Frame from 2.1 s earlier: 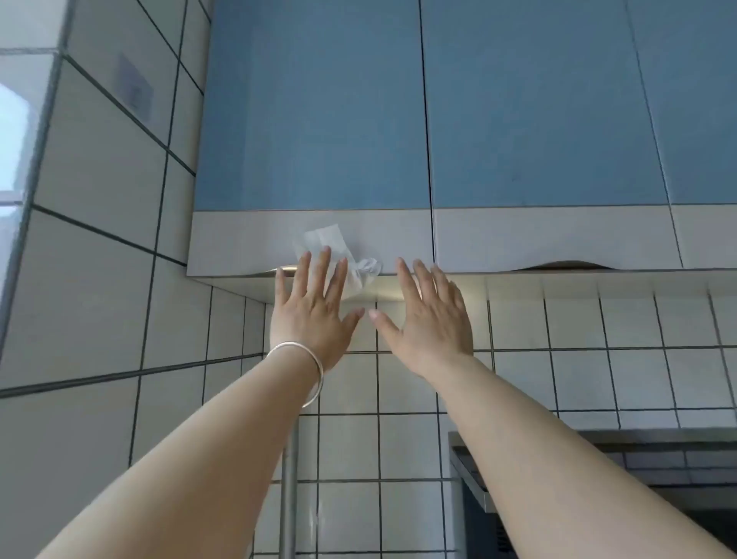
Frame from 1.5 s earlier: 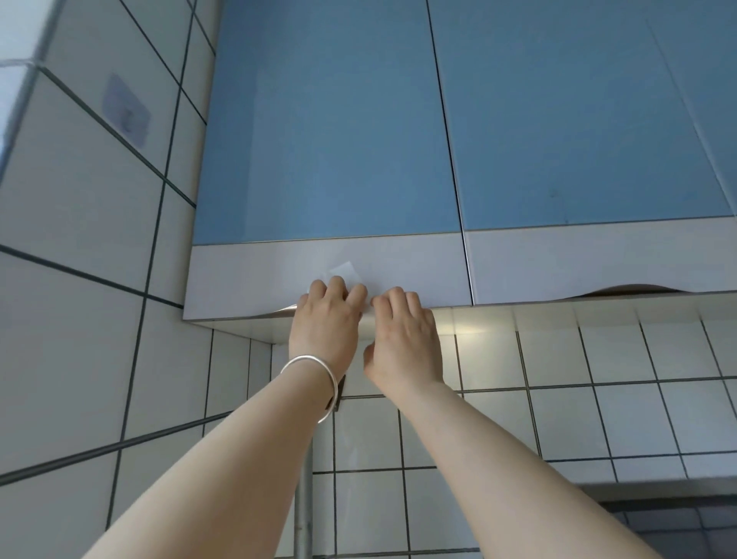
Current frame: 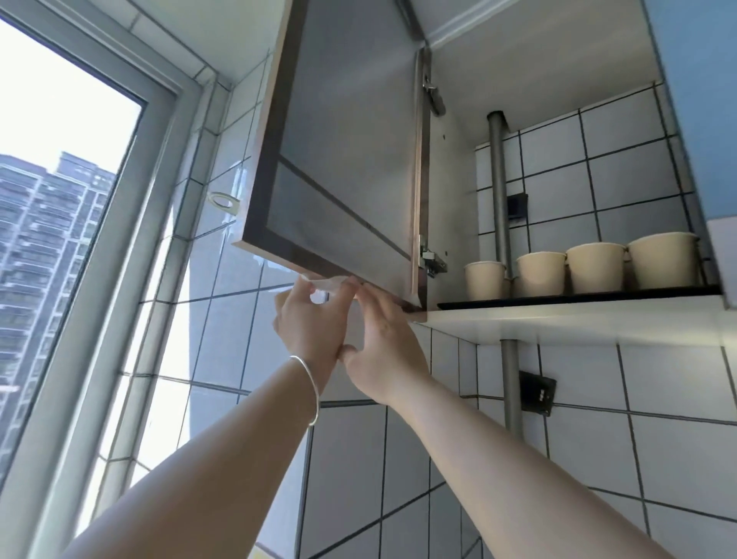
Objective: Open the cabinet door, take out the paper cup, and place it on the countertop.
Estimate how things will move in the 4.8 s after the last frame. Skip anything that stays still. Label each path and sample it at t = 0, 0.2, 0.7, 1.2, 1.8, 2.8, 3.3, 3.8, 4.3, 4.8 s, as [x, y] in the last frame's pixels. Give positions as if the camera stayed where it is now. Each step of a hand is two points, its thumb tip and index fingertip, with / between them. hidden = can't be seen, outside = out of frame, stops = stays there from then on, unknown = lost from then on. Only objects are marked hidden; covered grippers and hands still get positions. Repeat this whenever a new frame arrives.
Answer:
blue cabinet door: [340, 150] [337, 156] [371, 232] stops
tan paper cup: [485, 281] [485, 281] [485, 281] [485, 281] [486, 280] [487, 261] [113, 550] hidden hidden hidden
tan paper cup: [542, 274] [542, 274] [542, 274] [542, 274] [535, 275] [547, 256] [274, 512] hidden hidden hidden
left hand: [352, 277]/[341, 284] [347, 276]/[332, 286] [420, 317]/[371, 298] [529, 281]/[501, 269] [511, 277]/[462, 273] [524, 249]/[497, 238] unknown
right hand: [339, 339]/[347, 271] [333, 342]/[345, 272] [418, 340]/[432, 303] [589, 296]/[602, 264] [539, 281]/[560, 264] [506, 236]/[539, 241] unknown

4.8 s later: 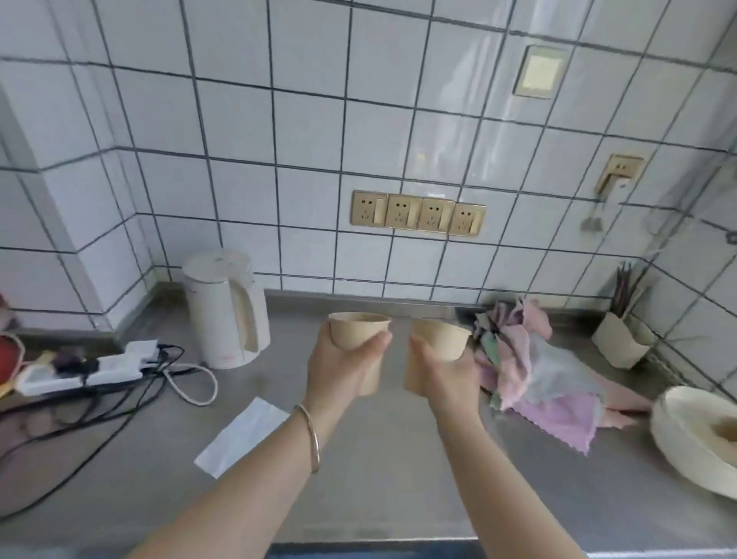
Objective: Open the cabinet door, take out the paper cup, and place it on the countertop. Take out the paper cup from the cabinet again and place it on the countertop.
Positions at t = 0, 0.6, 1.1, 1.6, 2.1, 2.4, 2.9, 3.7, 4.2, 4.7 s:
tan paper cup: [358, 350] [309, 291] [313, 292] [308, 308] [307, 308] [307, 308] hidden hidden hidden hidden
tan paper cup: [435, 355] [357, 298] [348, 292] [342, 307] [340, 308] [340, 308] hidden hidden hidden hidden
left hand: [391, 337]/[366, 327] [326, 278]/[316, 282] [330, 298]/[313, 293] [322, 318]/[303, 305] [318, 333]/[305, 331] [365, 335]/[362, 329] [651, 535]/[650, 510] unknown
right hand: [412, 335]/[428, 340] [343, 286]/[359, 292] [331, 301]/[348, 293] [330, 317]/[346, 307] [355, 336]/[366, 331] [395, 345]/[405, 343] outside unknown

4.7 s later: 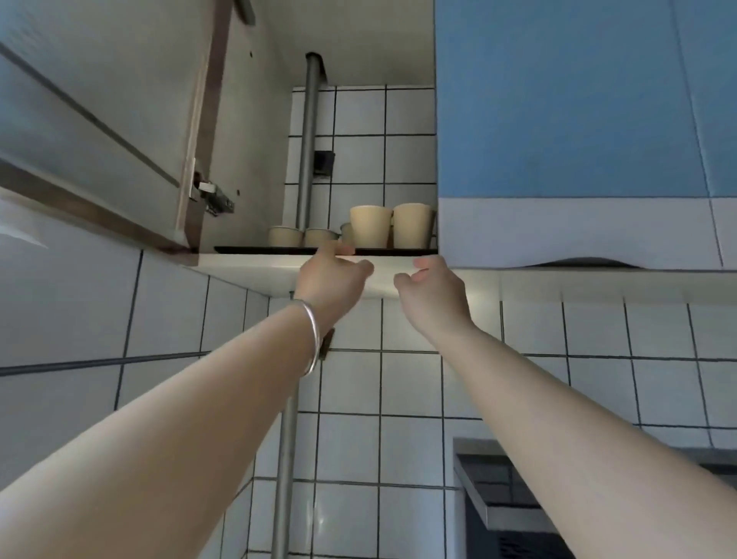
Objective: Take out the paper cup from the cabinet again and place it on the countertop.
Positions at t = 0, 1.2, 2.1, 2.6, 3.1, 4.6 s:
tan paper cup: [371, 227] [368, 217] [244, 280] hidden hidden hidden
tan paper cup: [412, 226] [408, 216] [311, 276] hidden hidden hidden
left hand: [369, 260]/[354, 246] [389, 214]/[355, 209] [288, 280]/[240, 256] unknown
right hand: [400, 272]/[413, 259] [389, 205]/[412, 195] [278, 245]/[312, 260] unknown

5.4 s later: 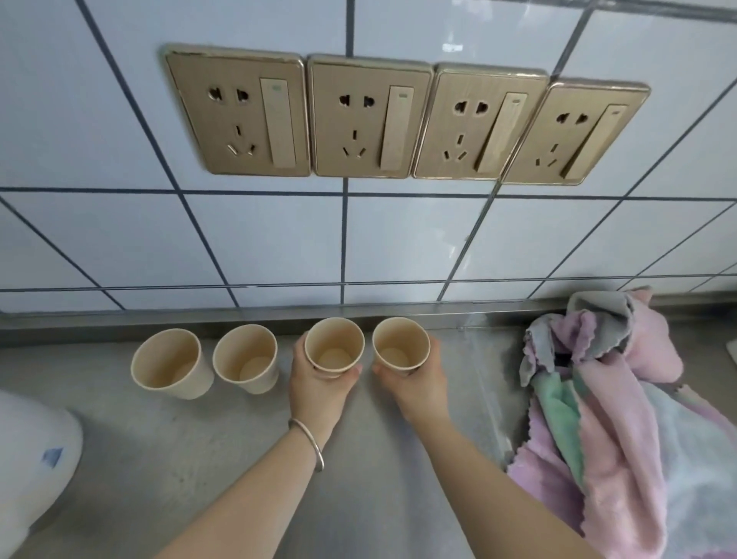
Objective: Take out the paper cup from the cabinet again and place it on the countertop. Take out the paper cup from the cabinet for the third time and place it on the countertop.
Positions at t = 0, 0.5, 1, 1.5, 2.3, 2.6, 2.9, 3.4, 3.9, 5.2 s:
left hand: [361, 366]/[321, 333] [352, 417]/[312, 381] outside unknown
right hand: [377, 364]/[407, 336] [411, 413]/[440, 381] outside unknown

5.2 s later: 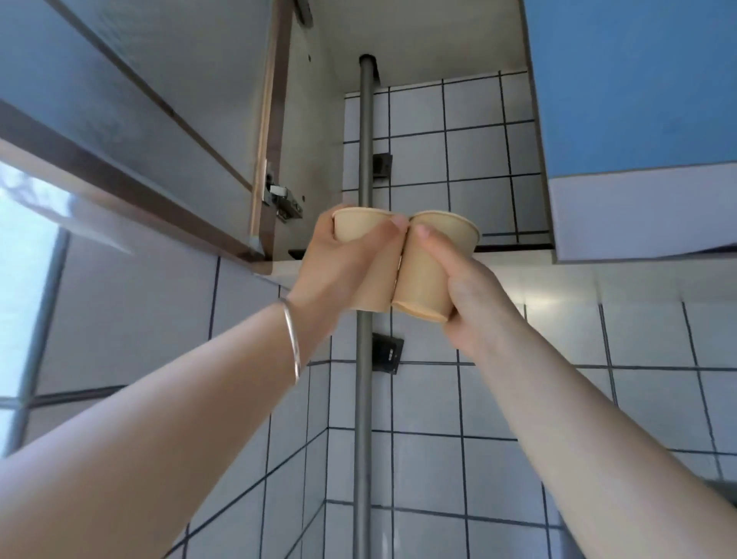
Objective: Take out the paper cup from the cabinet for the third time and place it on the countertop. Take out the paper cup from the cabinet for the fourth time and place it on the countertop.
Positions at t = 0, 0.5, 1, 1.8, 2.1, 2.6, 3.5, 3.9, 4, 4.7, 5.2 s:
tan paper cup: [366, 259] outside hidden hidden hidden hidden hidden hidden hidden hidden hidden
tan paper cup: [433, 265] [257, 535] hidden hidden hidden hidden hidden hidden hidden hidden hidden
left hand: [399, 210]/[359, 206] [204, 508]/[126, 465] unknown
right hand: [407, 232]/[409, 248] [214, 509]/[234, 481] unknown

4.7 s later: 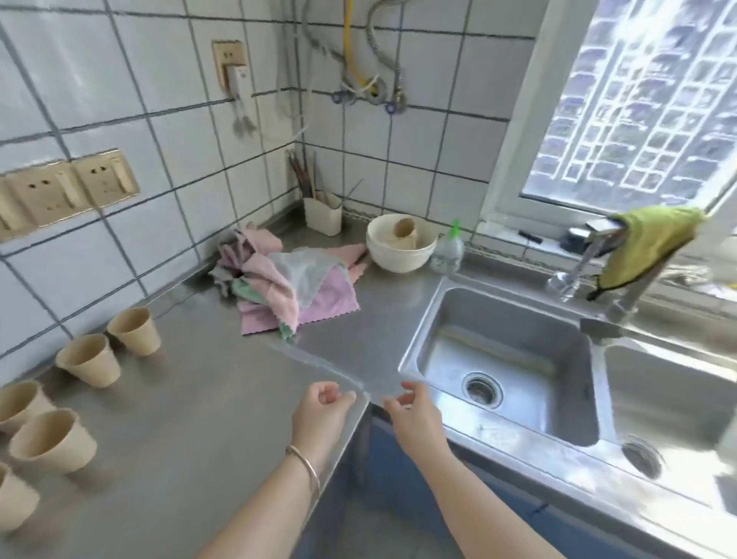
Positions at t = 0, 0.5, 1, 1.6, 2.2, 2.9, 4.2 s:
left hand: [353, 392]/[340, 388] outside unknown
right hand: [388, 394]/[400, 382] outside unknown

